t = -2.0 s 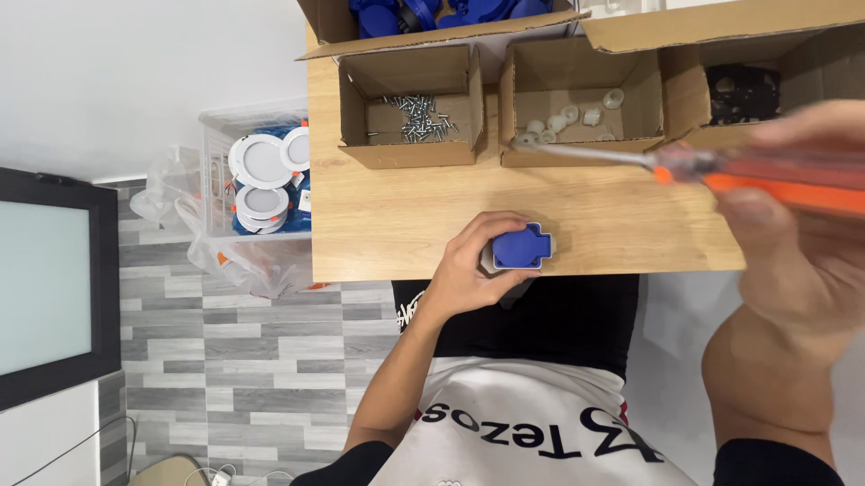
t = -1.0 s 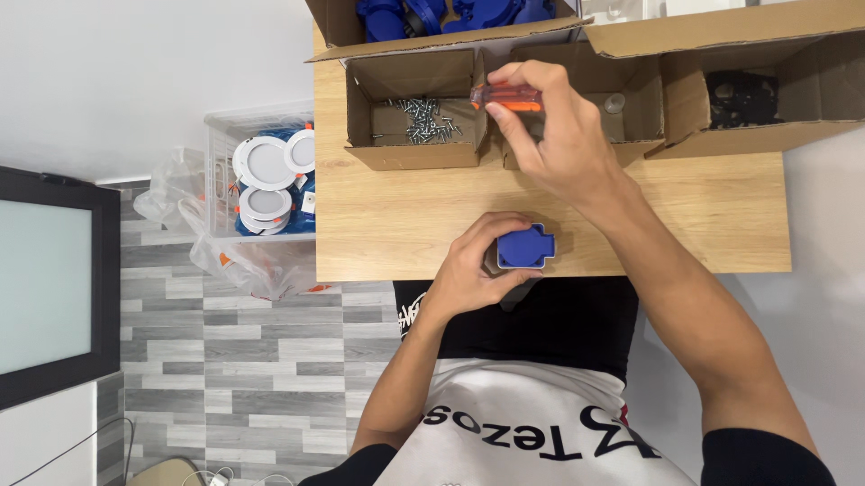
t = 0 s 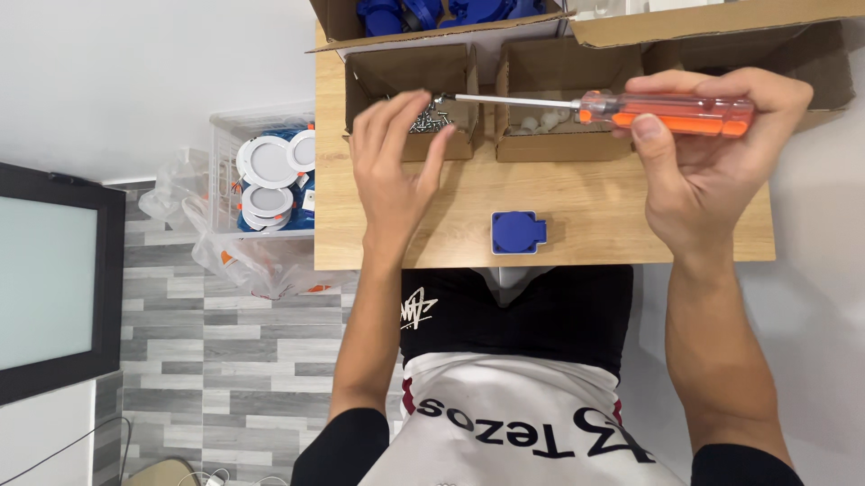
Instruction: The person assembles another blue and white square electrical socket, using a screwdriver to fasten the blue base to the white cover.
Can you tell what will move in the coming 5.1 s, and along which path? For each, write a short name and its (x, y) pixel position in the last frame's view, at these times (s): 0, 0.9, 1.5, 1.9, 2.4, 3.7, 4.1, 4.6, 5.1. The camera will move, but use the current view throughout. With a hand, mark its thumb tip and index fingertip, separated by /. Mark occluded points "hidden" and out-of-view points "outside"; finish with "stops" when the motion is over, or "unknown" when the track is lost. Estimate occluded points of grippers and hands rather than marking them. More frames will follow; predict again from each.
orange-handled screwdriver: (597, 107) (605, 108) (598, 122) (661, 119) (653, 168) (582, 163) (576, 160) (584, 165) (581, 175)
small silver screw: (438, 99) (450, 97) (447, 105) (504, 136) (545, 204) (544, 211) (546, 207) (543, 213) (549, 206)
left hand: (452, 131)/(430, 105) (448, 108)/(447, 107) (448, 114)/(450, 108) (442, 119)/(448, 92) (531, 258)/(520, 199) (549, 274)/(539, 221) stops
right hand: (648, 117)/(714, 102) (651, 118)/(717, 107) (639, 146)/(700, 120) (728, 114)/(843, 32) (702, 155)/(824, 50) (538, 148)/(574, 83) (586, 175)/(569, 74) (554, 165)/(607, 117) (600, 188)/(558, 119)

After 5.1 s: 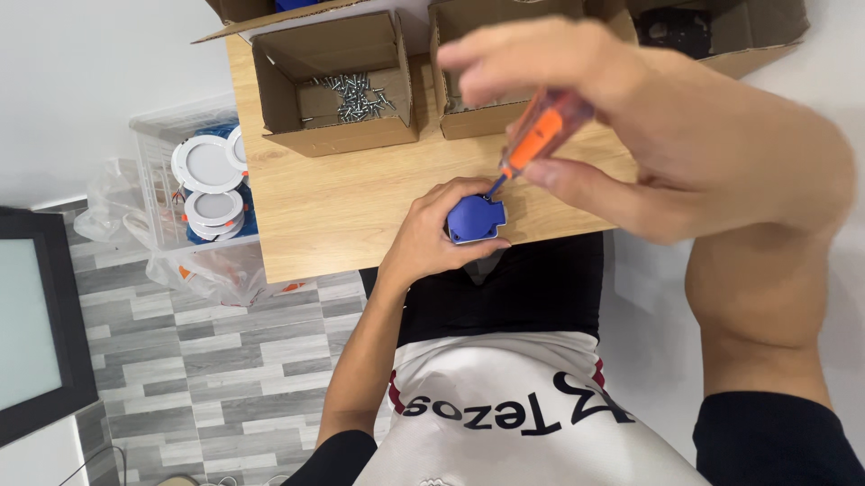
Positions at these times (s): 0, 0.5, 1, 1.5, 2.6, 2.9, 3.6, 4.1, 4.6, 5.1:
orange-handled screwdriver: (518, 158) (517, 145) (511, 151) (513, 156) (518, 169) (506, 178) (508, 158) (504, 170) (508, 161) (507, 178)
right hand: (543, 169)/(479, 94) (478, 137)/(504, 57) (541, 157)/(501, 66) (476, 150)/(488, 72) (446, 159)/(469, 102) (451, 168)/(483, 136) (474, 165)/(499, 95) (510, 206)/(447, 124) (461, 160)/(490, 114) (528, 192)/(460, 131)

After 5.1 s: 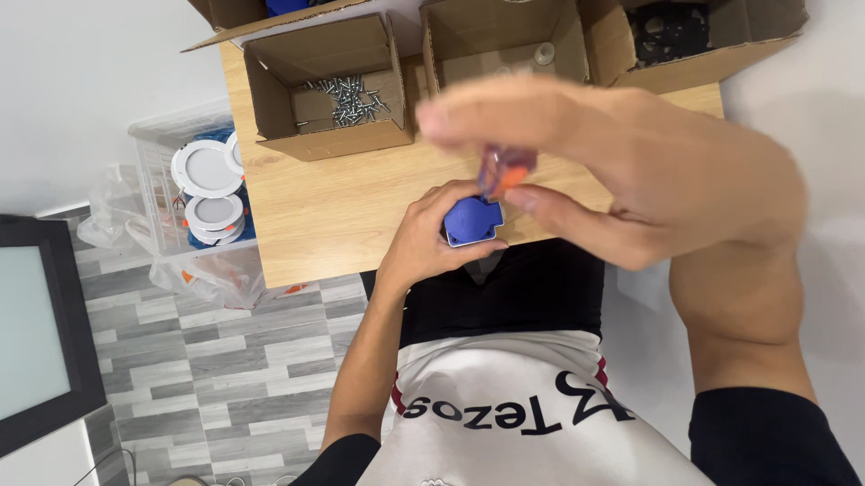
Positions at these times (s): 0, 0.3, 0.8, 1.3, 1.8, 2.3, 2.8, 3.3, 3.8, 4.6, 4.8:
orange-handled screwdriver: (496, 181) (497, 176) (486, 177) (493, 170) (451, 79) (390, 68) (389, 68) (511, 85) (587, 187) (596, 217) (595, 217)
small silver screw: hidden hidden hidden hidden hidden hidden hidden (332, 94) (408, 199) (428, 221) (430, 222)
left hand: (506, 255)/(489, 197) (507, 255)/(489, 200) (506, 250)/(486, 200) (509, 229)/(476, 194) (514, 240)/(484, 193) (509, 238)/(482, 181) (510, 239)/(481, 183) (449, 213)/(429, 177) (428, 210)/(427, 188) (439, 229)/(443, 209) (440, 230)/(446, 213)
right hand: (518, 195)/(446, 135) (502, 187)/(488, 136) (456, 178)/(454, 131) (458, 169)/(483, 128) (477, 99)/(567, 49) (410, 90)/(426, 53) (407, 88)/(425, 52) (555, 89)/(650, 64) (646, 201)/(717, 177) (647, 239)/(713, 221) (648, 237)/(710, 222)

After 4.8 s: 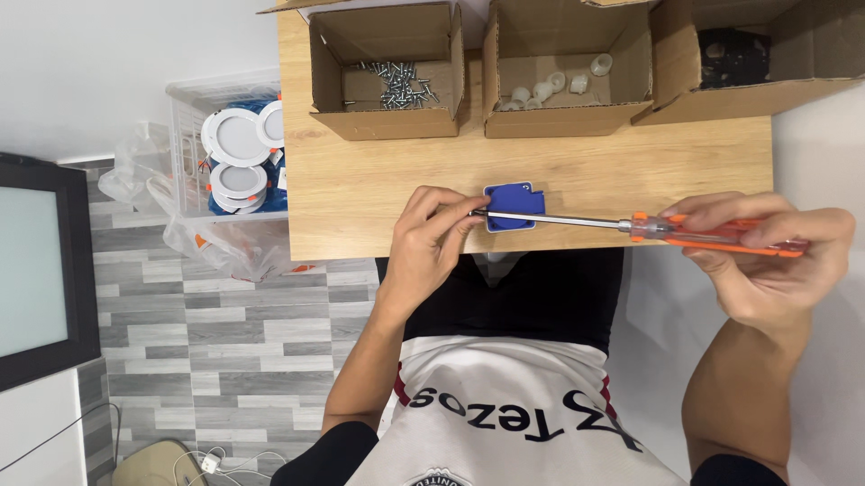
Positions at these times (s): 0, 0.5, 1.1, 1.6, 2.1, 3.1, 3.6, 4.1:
orange-handled screwdriver: (642, 227) (649, 227) (680, 295) (661, 202) (625, 188) (615, 167) (603, 176) (599, 169)
blue and white square socket: (512, 208) (512, 208) (512, 208) (517, 214) (516, 221) (523, 224) stops
small silver screw: (473, 212) (476, 218) (524, 277) (547, 214) (547, 207) stops
left hand: (480, 222)/(488, 205) (484, 222)/(487, 208) (541, 313)/(538, 260) (526, 241)/(524, 198) (553, 255)/(518, 203) (564, 270)/(549, 208) (563, 263)/(549, 211) (558, 261)/(546, 211)
right hand: (694, 253)/(764, 245) (700, 248)/(775, 228) (748, 334)/(711, 288) (700, 211)/(848, 122) (641, 198)/(746, 109) (559, 142)/(635, 93) (615, 174)/(652, 92) (523, 180)/(618, 101)

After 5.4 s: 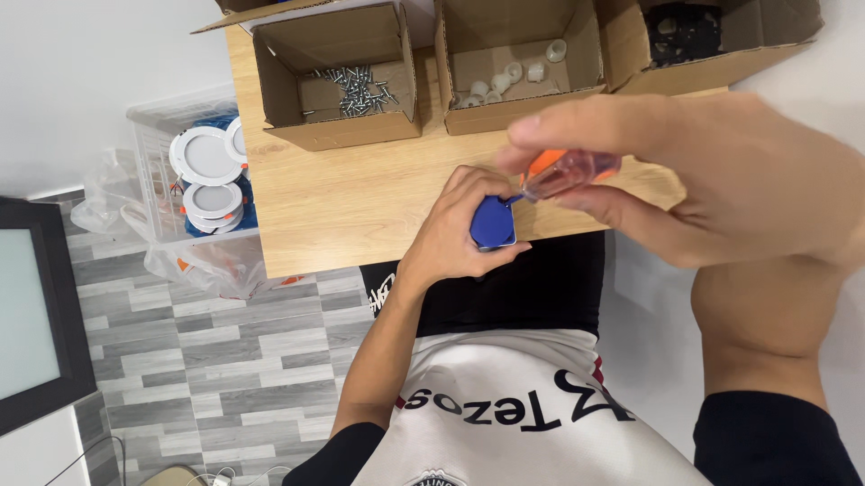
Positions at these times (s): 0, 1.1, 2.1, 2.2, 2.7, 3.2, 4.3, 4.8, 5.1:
orange-handled screwdriver: (538, 184) (543, 190) (544, 187) (544, 181) (540, 195) (535, 201) (550, 206) (527, 199) (543, 190)
right hand: (584, 197)/(520, 141) (557, 217)/(547, 155) (563, 223)/(521, 146) (559, 208)/(538, 146) (481, 205)/(563, 174) (590, 213)/(544, 179) (629, 193)/(532, 207) (514, 226)/(534, 191) (582, 210)/(596, 150)

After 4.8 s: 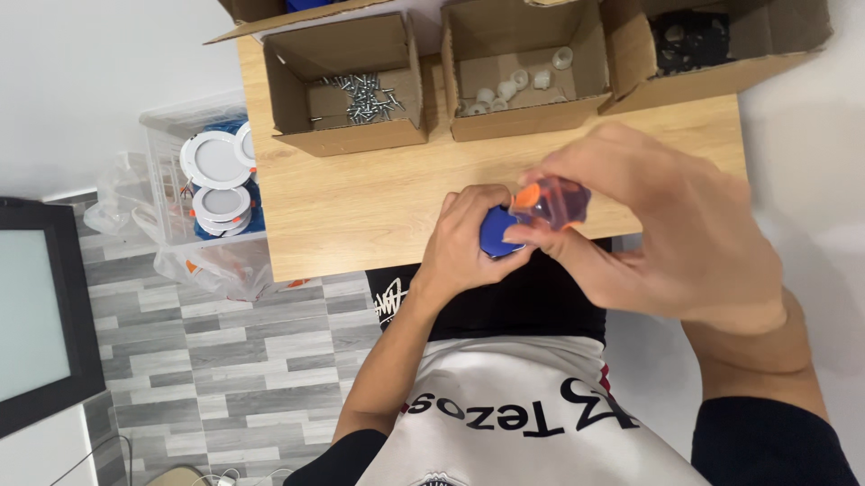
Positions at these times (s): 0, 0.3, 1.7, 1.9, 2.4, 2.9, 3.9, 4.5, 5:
orange-handled screwdriver: (532, 203) (549, 194) (401, 55) (430, 51) (605, 166) (612, 231) (633, 256) (685, 211) (616, 175)
blue and white square socket: (500, 232) (501, 230) (483, 197) (482, 197) (479, 201) (479, 201) (479, 201) (484, 215) (495, 231)
small silver screw: hidden hidden hidden (334, 57) (417, 157) (449, 225) (464, 259) (535, 224) (516, 210)
left hand: (534, 253)/(513, 209) (543, 250)/(513, 208) (522, 222)/(483, 167) (526, 225)/(482, 166) (417, 202)/(406, 171) (457, 234)/(456, 223) (470, 265)/(471, 258) (488, 250)/(504, 209) (529, 256)/(502, 208)
right hand: (520, 230)/(540, 195) (588, 214)/(603, 154) (426, 78)/(445, 47) (465, 76)/(506, 39) (662, 186)/(748, 177) (661, 250)/(724, 240) (692, 276)/(750, 254) (764, 217)/(747, 177) (666, 174)/(799, 79)

